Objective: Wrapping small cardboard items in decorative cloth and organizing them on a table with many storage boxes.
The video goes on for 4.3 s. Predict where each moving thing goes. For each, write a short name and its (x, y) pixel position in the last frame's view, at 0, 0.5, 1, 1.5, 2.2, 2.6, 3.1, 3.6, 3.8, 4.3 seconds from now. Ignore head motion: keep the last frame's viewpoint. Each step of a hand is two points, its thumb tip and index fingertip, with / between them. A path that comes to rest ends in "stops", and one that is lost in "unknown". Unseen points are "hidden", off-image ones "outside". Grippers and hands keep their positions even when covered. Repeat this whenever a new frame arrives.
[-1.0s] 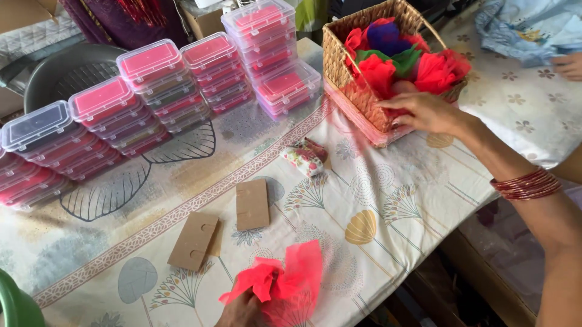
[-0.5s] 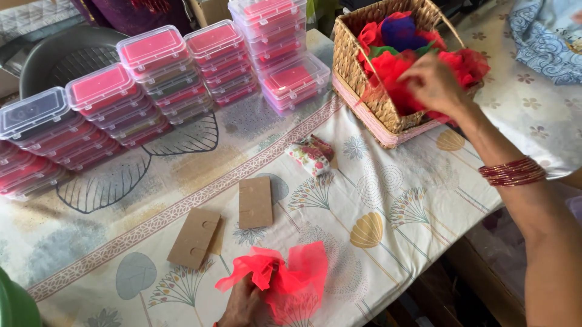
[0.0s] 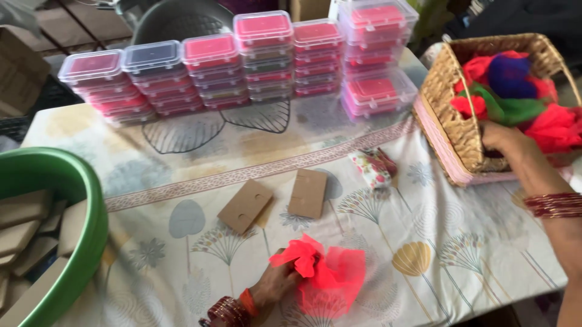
sheer coral-pink cloth: (323, 272) (331, 270) (337, 275) (336, 275) (302, 264) (302, 244) (306, 230) (308, 243) (307, 220) (298, 219)
brown cardboard card with curved notches: (246, 206) (246, 206) (246, 206) (259, 202) (361, 183) (370, 182) stops
plain brown cardboard card: (308, 193) (308, 193) (308, 193) (308, 193) (405, 185) (413, 183) stops
small floral cloth bundle: (373, 167) (373, 167) (373, 167) (373, 167) (410, 154) (417, 152) stops
left hand: (303, 267)/(308, 256) (310, 268)/(309, 262) (312, 278)/(324, 260) (311, 282)/(319, 266) (296, 249)/(305, 245) (283, 230)/(296, 221) (277, 225)/(273, 201) (283, 225)/(295, 211) (248, 206)/(261, 202) (264, 260)/(254, 233)
right hand: (472, 140)/(467, 132) (494, 130)/(482, 112) (276, 210)/(261, 196) (258, 227)/(245, 194) (348, 201)/(340, 179) (300, 278)/(289, 213) (310, 239)/(316, 186) (338, 209)/(330, 168) (362, 164)/(358, 142) (286, 158)/(283, 125)

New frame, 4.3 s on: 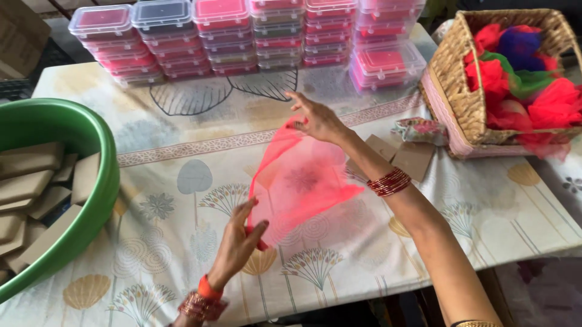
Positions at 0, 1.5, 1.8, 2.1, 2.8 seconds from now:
sheer coral-pink cloth: (298, 186) (293, 162) (302, 166) (303, 171) (304, 166)
left hand: (264, 222)/(255, 196) (277, 153)/(276, 148) (298, 122)/(293, 84) (321, 155)/(313, 120) (279, 179)/(280, 153)
right hand: (289, 127)/(288, 93) (325, 180)/(320, 175) (332, 212)/(322, 210) (339, 216)/(324, 213) (349, 209)/(334, 208)

